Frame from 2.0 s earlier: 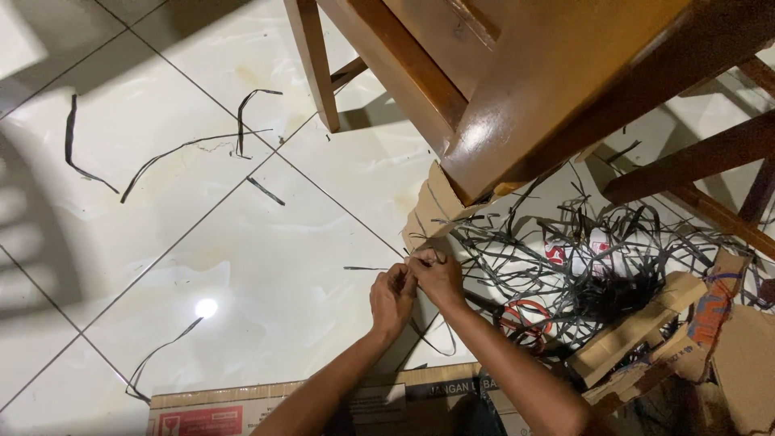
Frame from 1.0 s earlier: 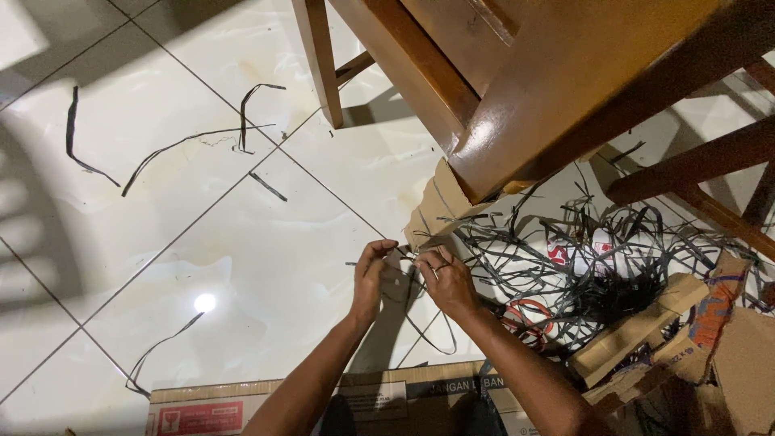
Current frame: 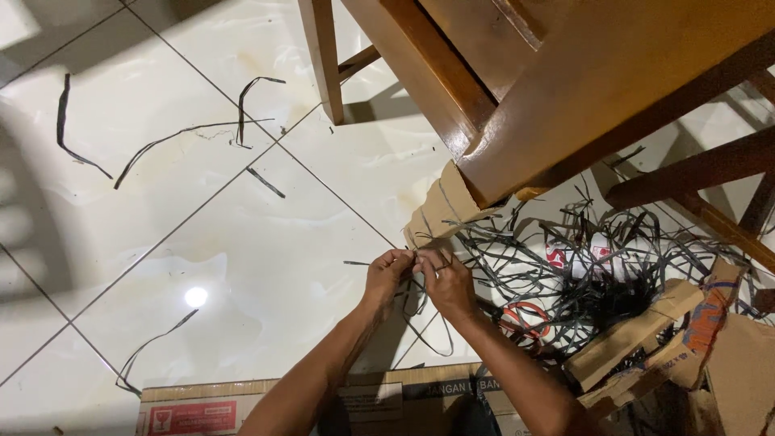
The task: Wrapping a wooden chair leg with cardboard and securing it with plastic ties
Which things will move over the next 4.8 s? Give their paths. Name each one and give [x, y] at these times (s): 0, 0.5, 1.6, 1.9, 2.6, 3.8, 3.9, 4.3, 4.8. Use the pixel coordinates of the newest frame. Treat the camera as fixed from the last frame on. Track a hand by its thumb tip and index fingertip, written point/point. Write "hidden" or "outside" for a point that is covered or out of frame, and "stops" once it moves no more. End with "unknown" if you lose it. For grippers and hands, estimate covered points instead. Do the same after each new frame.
right hand: [421, 258]/[419, 255] [421, 258]/[419, 255] [430, 262]/[432, 261] [431, 263]/[434, 264] [427, 266]/[430, 264] [421, 256]/[422, 260] [423, 258]/[425, 262] [433, 261]/[436, 265] [423, 276]/[419, 280]

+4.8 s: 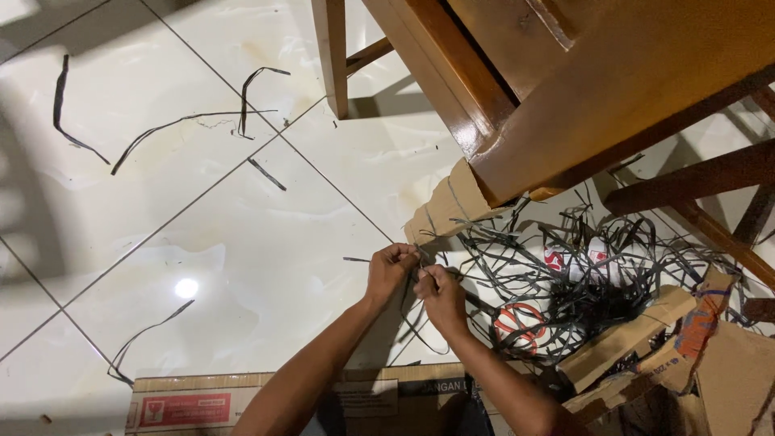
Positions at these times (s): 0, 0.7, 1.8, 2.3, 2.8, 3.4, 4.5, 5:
right hand: [424, 274]/[419, 278] [418, 281]/[413, 286] [414, 291]/[410, 289] [416, 294]/[413, 287] [411, 312]/[402, 288] [403, 314]/[397, 302] [407, 319]/[402, 311] [409, 321]/[399, 304]

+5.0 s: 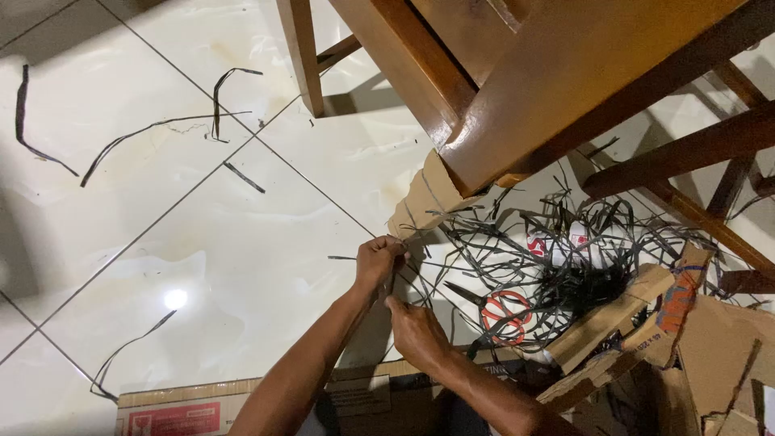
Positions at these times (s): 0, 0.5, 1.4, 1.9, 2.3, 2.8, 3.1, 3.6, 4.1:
red-handled scissors: [494, 308] [494, 308] [492, 306] [494, 303] [463, 299] [441, 286] [437, 285] [466, 294] [524, 293]
left hand: [402, 247]/[406, 252] [402, 251]/[407, 255] [399, 271]/[408, 269] [395, 274]/[404, 272] [395, 277]/[404, 274] [394, 276]/[405, 276] [393, 276]/[404, 275] [385, 282]/[395, 282] [397, 275]/[399, 276]
right hand: [396, 316]/[386, 300] [394, 319]/[387, 310] [501, 324]/[499, 304] [496, 323]/[504, 301] [458, 314]/[462, 296] [437, 295]/[437, 285] [435, 293]/[436, 286] [467, 310]/[469, 297] [524, 296]/[538, 293]

